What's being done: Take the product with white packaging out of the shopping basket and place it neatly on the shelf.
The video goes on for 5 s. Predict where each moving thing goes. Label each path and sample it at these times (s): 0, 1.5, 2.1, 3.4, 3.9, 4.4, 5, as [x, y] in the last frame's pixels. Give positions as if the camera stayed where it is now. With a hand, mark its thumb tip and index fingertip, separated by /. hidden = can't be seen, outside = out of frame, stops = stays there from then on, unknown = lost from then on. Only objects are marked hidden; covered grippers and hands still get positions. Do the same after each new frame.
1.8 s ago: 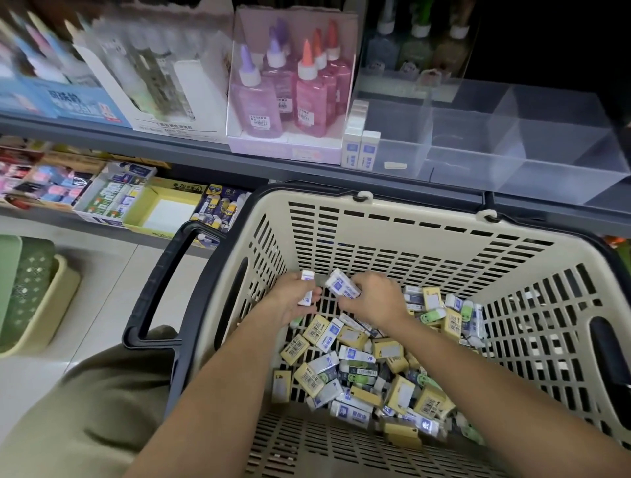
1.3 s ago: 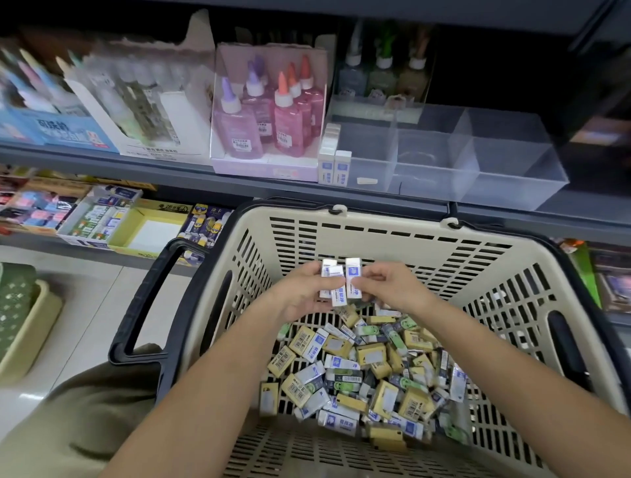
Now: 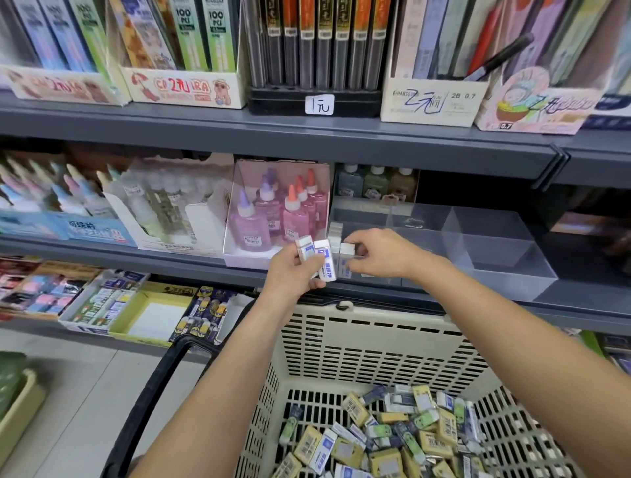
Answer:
white eraser with blue label: [306, 249] [336, 256] [362, 217] hidden hidden hidden hidden
white eraser with blue label: [353, 475] [353, 475] [353, 475] [353, 475] [353, 474] [355, 451] [357, 438]
left hand: [322, 256]/[321, 251] [337, 264]/[339, 244] [336, 254]/[323, 235] [339, 414]/[340, 409] [333, 453]/[326, 427] [309, 461]/[311, 439] outside/[300, 457]
right hand: [347, 264]/[342, 250] [337, 234]/[345, 245] [369, 216]/[366, 211] [362, 457]/[361, 454] outside/[357, 454] [367, 459]/[362, 433] [368, 450]/[369, 434]

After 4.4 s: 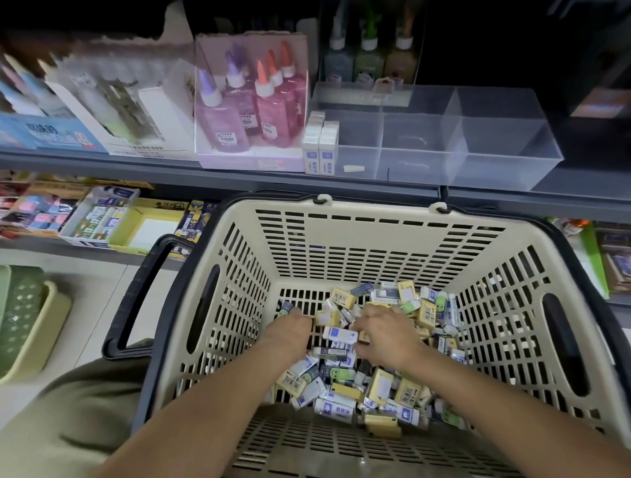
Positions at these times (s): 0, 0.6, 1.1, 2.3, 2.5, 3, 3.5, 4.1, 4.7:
white eraser with blue label: [340, 335] [342, 325] [339, 298] [330, 308] [328, 304] [335, 286] [343, 208] [338, 110] [332, 123]
white eraser with blue label: hidden hidden [324, 303] [295, 294] [305, 306] [315, 281] [308, 233] [287, 145] [298, 139]
white eraser with blue label: hidden [290, 352] [316, 286] [287, 290] [304, 289] [310, 274] [299, 216] [267, 143] [280, 143]
left hand: [299, 344]/[302, 328] [287, 361]/[291, 340] [331, 291]/[333, 291] [307, 273]/[308, 281] [327, 291]/[331, 292] [336, 288]/[335, 277] [315, 216]/[323, 212] [288, 133]/[286, 129] [298, 145]/[300, 132]
right hand: [350, 340]/[348, 322] [351, 333]/[354, 322] [336, 315]/[343, 310] [340, 306]/[339, 298] [340, 296]/[337, 288] [347, 275]/[342, 269] [358, 190]/[355, 184] [349, 100]/[341, 98] [348, 111]/[340, 109]

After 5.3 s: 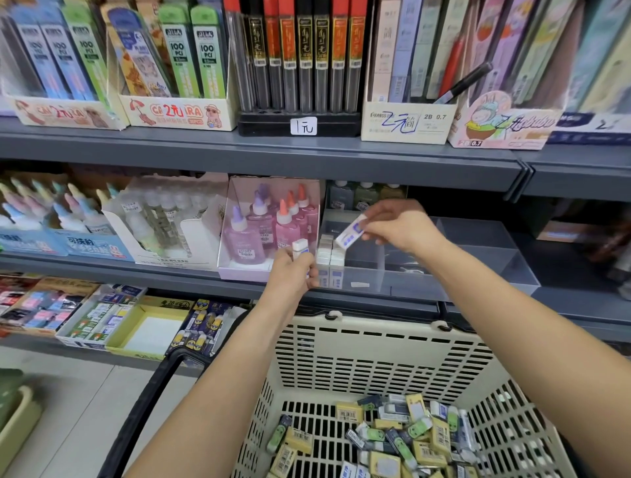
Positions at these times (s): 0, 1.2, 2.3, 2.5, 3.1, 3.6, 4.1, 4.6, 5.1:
white eraser with blue label: [300, 250] [314, 260] [349, 275] stops
white eraser with blue label: hidden hidden hidden hidden outside [350, 475] [357, 477] [354, 404] [369, 390]
white eraser with blue label: hidden hidden hidden hidden hidden hidden [348, 460] [344, 415] [344, 400]
white eraser with blue label: hidden hidden hidden hidden outside outside [307, 422] [326, 418] [327, 385]
left hand: [313, 259]/[309, 252] [315, 264]/[313, 255] [312, 273]/[310, 260] [321, 310]/[328, 304] [321, 475]/[325, 467] outside [317, 409]/[318, 412] [347, 402]/[351, 405] [353, 384]/[354, 379]
right hand: [360, 223]/[363, 219] [358, 238]/[350, 239] [361, 256]/[352, 253] [389, 271]/[381, 269] [357, 471]/[344, 456] outside/[350, 444] outside/[351, 438] [338, 433]/[362, 417] [370, 383]/[367, 381]

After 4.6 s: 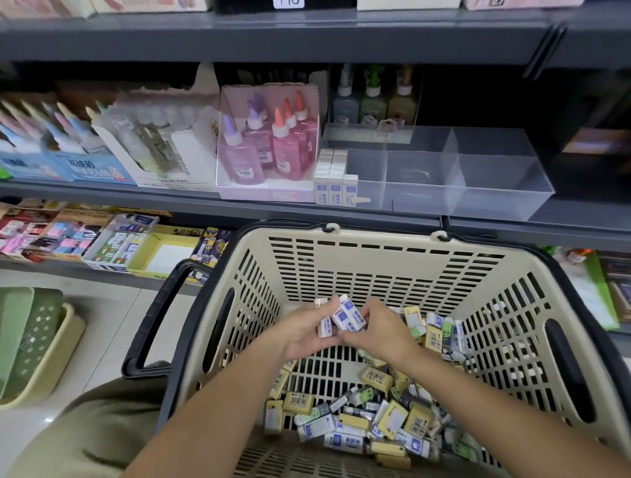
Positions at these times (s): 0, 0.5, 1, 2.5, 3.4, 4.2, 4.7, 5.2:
white eraser with blue label: [352, 311] [366, 298] [364, 203] [351, 171] hidden hidden hidden hidden
white eraser with blue label: [342, 320] [341, 306] [333, 203] [366, 148] hidden hidden hidden hidden
white eraser with blue label: [324, 320] [324, 292] [306, 186] [311, 165] [340, 163] [353, 170] [350, 157] hidden
left hand: [345, 308]/[350, 312] [350, 292]/[352, 288] [335, 187]/[336, 175] [318, 162]/[320, 155] [338, 175]/[349, 155] [321, 189]/[312, 174] [307, 200]/[311, 197] [341, 323]/[339, 325]
right hand: [336, 334]/[359, 322] [367, 291]/[364, 290] [375, 187]/[373, 186] [370, 136]/[369, 131] [347, 137]/[342, 143] [360, 156]/[351, 161] [374, 162]/[366, 161] [366, 357]/[362, 348]

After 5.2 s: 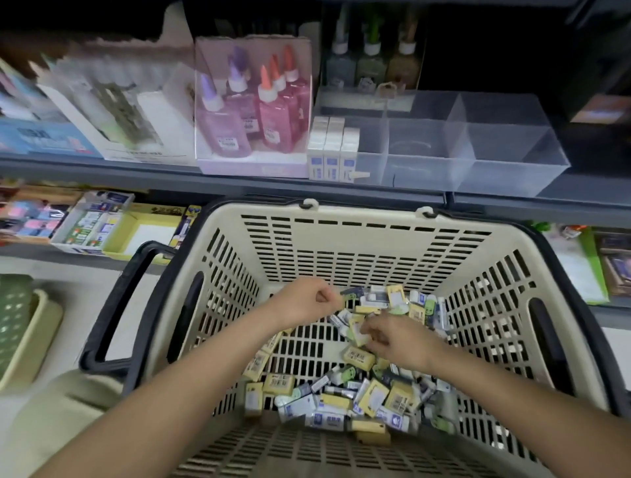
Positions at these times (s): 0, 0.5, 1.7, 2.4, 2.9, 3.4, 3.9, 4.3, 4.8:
white eraser with blue label: [297, 407] [294, 412] [324, 392] [321, 390] [320, 368] [320, 360] [338, 280] [345, 265] [361, 253]
white eraser with blue label: hidden hidden hidden hidden hidden hidden [332, 310] [325, 283] [331, 277]
left hand: [338, 306]/[336, 308] [322, 323]/[320, 319] [307, 322]/[299, 323] [308, 328]/[301, 332] [309, 327]/[301, 330] [313, 321]/[301, 331] [347, 272]/[358, 273] [343, 234]/[365, 256] [363, 233]/[377, 251]
right hand: [363, 340]/[359, 329] [306, 414]/[302, 387] [326, 405]/[326, 342] [327, 400]/[332, 348] [330, 372]/[338, 362] [322, 365]/[335, 362] [324, 298]/[330, 301] [351, 251]/[342, 232] [366, 233]/[362, 225]

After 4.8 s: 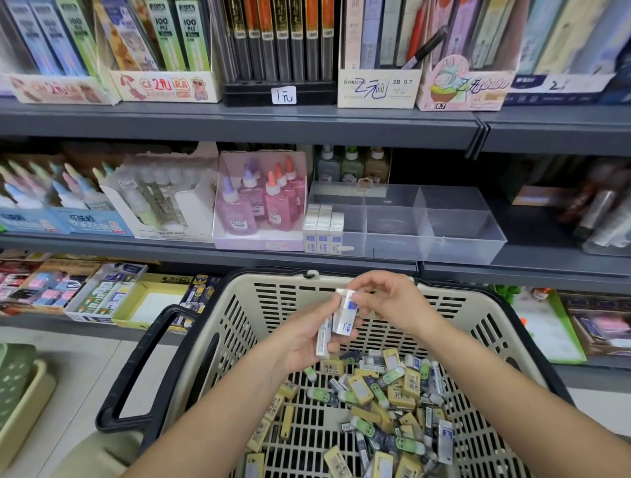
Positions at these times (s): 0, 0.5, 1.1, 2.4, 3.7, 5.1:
white eraser with blue label: [345, 312] [350, 298] [351, 211] hidden hidden hidden
white eraser with blue label: hidden [327, 291] [312, 234] [328, 229] [341, 203] hidden
white eraser with blue label: [323, 336] [319, 322] [299, 263] [304, 248] [303, 232] [349, 241]
left hand: [348, 297]/[362, 312] [344, 291]/[346, 293] [316, 236]/[324, 232] [327, 226]/[332, 223] [302, 221]/[297, 213] [309, 244]/[302, 230]
right hand: [351, 297]/[347, 290] [359, 281]/[354, 282] [365, 199]/[362, 199] [325, 203]/[329, 210] [347, 196]/[343, 192] [352, 224]/[346, 227]

